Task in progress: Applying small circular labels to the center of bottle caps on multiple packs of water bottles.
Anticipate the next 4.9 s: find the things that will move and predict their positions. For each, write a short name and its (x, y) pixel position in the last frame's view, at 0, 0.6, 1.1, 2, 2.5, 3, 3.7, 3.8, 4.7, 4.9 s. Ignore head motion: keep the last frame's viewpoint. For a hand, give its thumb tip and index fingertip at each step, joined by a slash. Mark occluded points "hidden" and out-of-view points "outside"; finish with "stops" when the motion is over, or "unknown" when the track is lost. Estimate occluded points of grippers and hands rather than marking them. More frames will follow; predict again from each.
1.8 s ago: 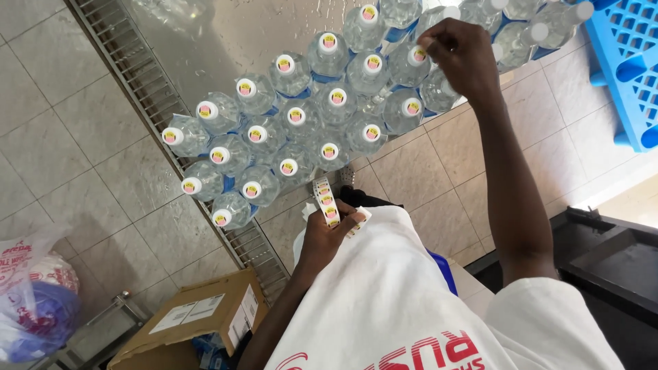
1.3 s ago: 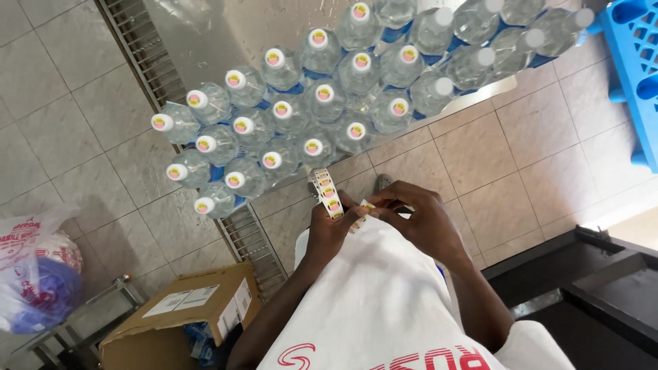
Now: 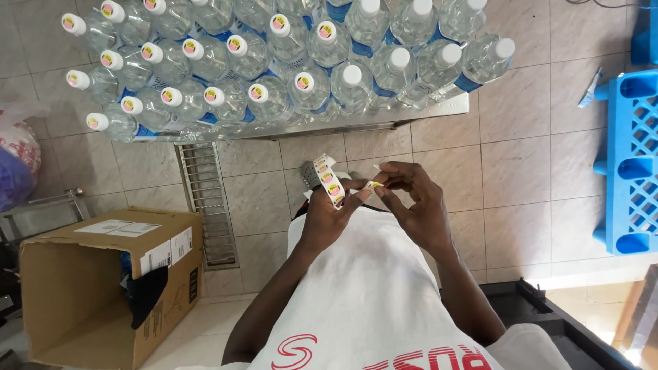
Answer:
strip of round stickers: (330, 181) (300, 169) (284, 160) (258, 156) (257, 149) (279, 133) (293, 134) (292, 133) (285, 136) (281, 137)
round pink and yellow sticker: hidden hidden hidden hidden hidden hidden hidden hidden (359, 54) (361, 41)
round pink and yellow sticker: hidden hidden hidden hidden hidden (339, 97) (379, 44) (373, 28) (366, 14) outside
left hand: (367, 195)/(366, 188) (342, 184)/(333, 188) (325, 169)/(325, 162) (294, 167)/(299, 164) (303, 163)/(298, 166) (324, 148)/(320, 133) (332, 142)/(325, 147) (331, 141)/(323, 148) (322, 140)/(316, 149) (317, 139)/(311, 149)
right hand: (378, 189)/(384, 168) (348, 179)/(355, 142) (328, 162)/(333, 128) (302, 163)/(303, 137) (304, 157)/(310, 131) (323, 145)/(328, 108) (358, 89)/(370, 61) (355, 72)/(367, 43) (354, 48)/(351, 27) (360, 11)/outside

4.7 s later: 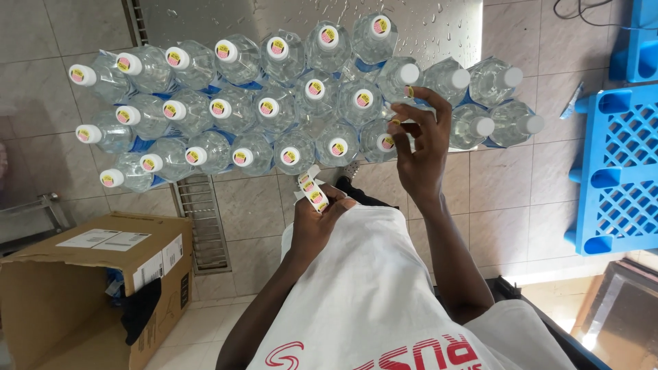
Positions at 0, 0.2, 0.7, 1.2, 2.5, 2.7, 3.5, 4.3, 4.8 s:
strip of round stickers: (314, 192) (310, 194) (303, 193) (303, 194) (317, 188) (318, 189) (312, 190) (320, 190) (353, 240)
white backing paper strip: hidden hidden hidden hidden hidden hidden hidden (383, 222) outside
round pink and yellow sticker: (396, 122) (403, 115) (407, 73) (406, 71) (408, 75) (408, 75) (408, 75) (408, 75) hidden
round pink and yellow sticker: (410, 91) (427, 60) (418, 34) (417, 31) hidden hidden (461, 78) (460, 83) hidden
left hand: (352, 200)/(344, 205) (348, 199)/(340, 206) (340, 197)/(333, 206) (339, 198)/(333, 204) (354, 197)/(346, 202) (354, 197)/(345, 202) (349, 198)/(341, 205) (354, 195)/(357, 199) (355, 261)/(362, 266)
right hand: (393, 119)/(395, 104) (407, 91)/(421, 72) (408, 67)/(419, 41) (409, 56)/(417, 23) (435, 117)/(442, 96) (467, 87)/(472, 82) (459, 76)/(489, 44) (399, 236)/(387, 217) outside

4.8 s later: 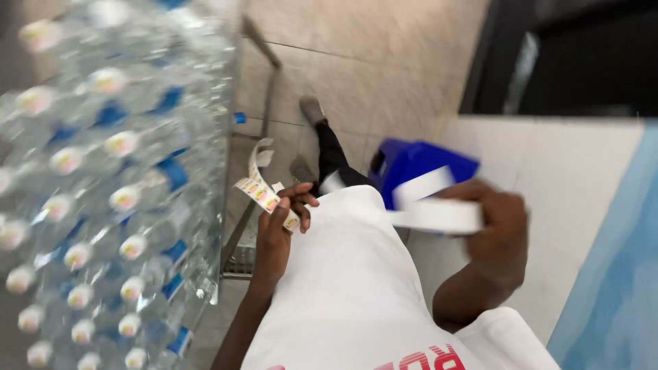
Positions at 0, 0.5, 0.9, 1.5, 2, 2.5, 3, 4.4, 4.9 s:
strip of round stickers: (263, 193) (392, 198) (421, 177) (431, 183) (437, 175) (393, 179) (308, 188) (224, 165) (200, 181)
white backing paper strip: (432, 211) (588, 304) (438, 207) (436, 195) (436, 198) (436, 198) hidden hidden hidden
left hand: (285, 200)/(307, 186) (409, 208)/(419, 213) (438, 193)/(442, 195) (443, 198)/(447, 217) (447, 189)/(452, 191) (383, 182)/(396, 180) (305, 187)/(317, 178) (271, 171)/(285, 174) (228, 145)/(240, 145)
right hand: (447, 209)/(431, 200) (562, 367)/(559, 292) (478, 202)/(472, 188) (442, 199)/(437, 196) (457, 161)/(437, 173) (406, 150)/(413, 162) (336, 220)/(345, 216) (271, 174)/(262, 175) (235, 128)/(219, 120)

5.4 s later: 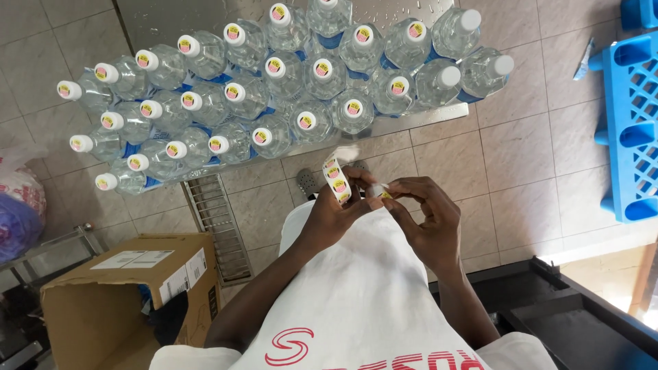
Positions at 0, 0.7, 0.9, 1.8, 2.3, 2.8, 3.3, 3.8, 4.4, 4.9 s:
strip of round stickers: (337, 182) (325, 182) (322, 181) (324, 174) (325, 174) (329, 174) (322, 177) (308, 181) (306, 181) (303, 179)
round pink and yellow sticker: hidden hidden hidden hidden hidden hidden (461, 110) (447, 75) stops
round pink and yellow sticker: hidden hidden hidden hidden (380, 175) (385, 174) (476, 97) (472, 65) (467, 25) (465, 19)
round pink and yellow sticker: hidden hidden hidden hidden (397, 143) (402, 144) (494, 82) (498, 43) outside outside
left hand: (380, 198)/(376, 179) (367, 200)/(357, 202) (366, 204)/(350, 206) (365, 193)/(353, 193) (364, 192)/(368, 178) (368, 191)/(360, 195) (358, 196)/(345, 205) (345, 194)/(333, 205) (342, 187)/(325, 201) (338, 185)/(325, 199)
right hand: (385, 201)/(393, 186) (378, 198)/(384, 185) (372, 202)/(383, 175) (374, 191)/(384, 166) (373, 185)/(388, 156) (379, 186)/(394, 160) (462, 105)/(506, 87) (451, 68)/(462, 42) (469, 30)/outside (469, 21)/outside

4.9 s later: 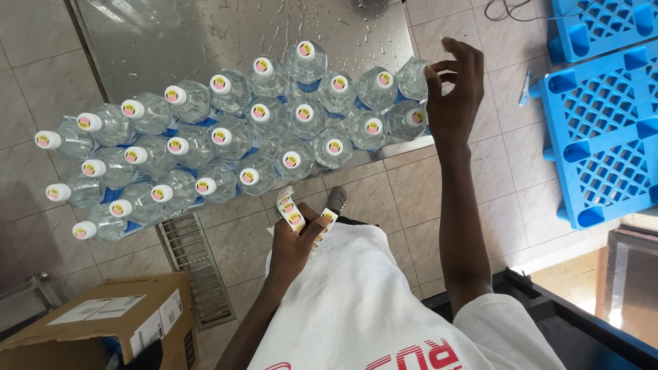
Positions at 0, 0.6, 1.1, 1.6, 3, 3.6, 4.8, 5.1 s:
strip of round stickers: (292, 214) (289, 215) (290, 212) (291, 213) (302, 214) stops
round pink and yellow sticker: (456, 44) (455, 36) (441, 41) hidden (478, 88) hidden hidden (463, 78)
left hand: (326, 218)/(314, 231) (324, 217)/(309, 231) (324, 216)/(309, 230) (325, 215)/(312, 231) (332, 221)/(324, 230) (340, 220)/(330, 230) stops
right hand: (432, 71)/(441, 46) (437, 66)/(457, 39) (431, 69)/(444, 42) (434, 71)/(427, 48) (463, 105)/(480, 87) (457, 105)/(465, 85) (458, 102)/(464, 84) (454, 99)/(466, 78)

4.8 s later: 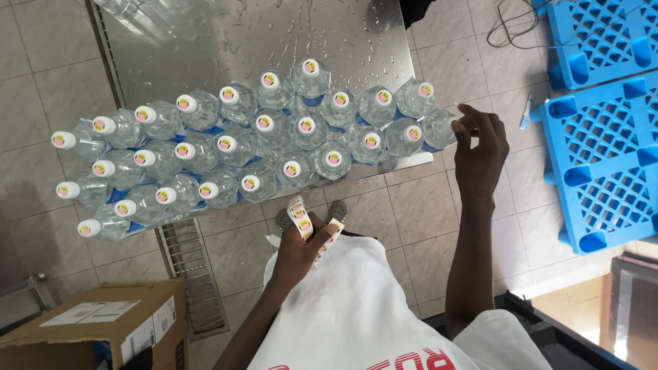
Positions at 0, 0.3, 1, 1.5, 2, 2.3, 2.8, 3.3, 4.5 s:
strip of round stickers: (301, 220) (302, 221) (301, 221) (284, 227) (291, 225) (294, 226) (304, 232) (368, 334) (357, 367)
round pink and yellow sticker: hidden (458, 98) (369, 61) (354, 55) (357, 53) (354, 61) hidden hidden hidden
left hand: (334, 232)/(325, 241) (337, 232)/(326, 243) (334, 228)/(324, 244) (318, 231)/(309, 246) (321, 229)/(313, 242) (323, 231)/(319, 236) (323, 258)/(315, 263) (333, 360)/(303, 360) (358, 369)/(354, 364)
right hand: (454, 120)/(460, 104) (450, 117)/(461, 98) (373, 57)/(379, 58) (354, 52)/(360, 53) (353, 47)/(357, 47) (365, 85)/(364, 91) (329, 270)/(335, 257) (405, 329)/(415, 325) outside

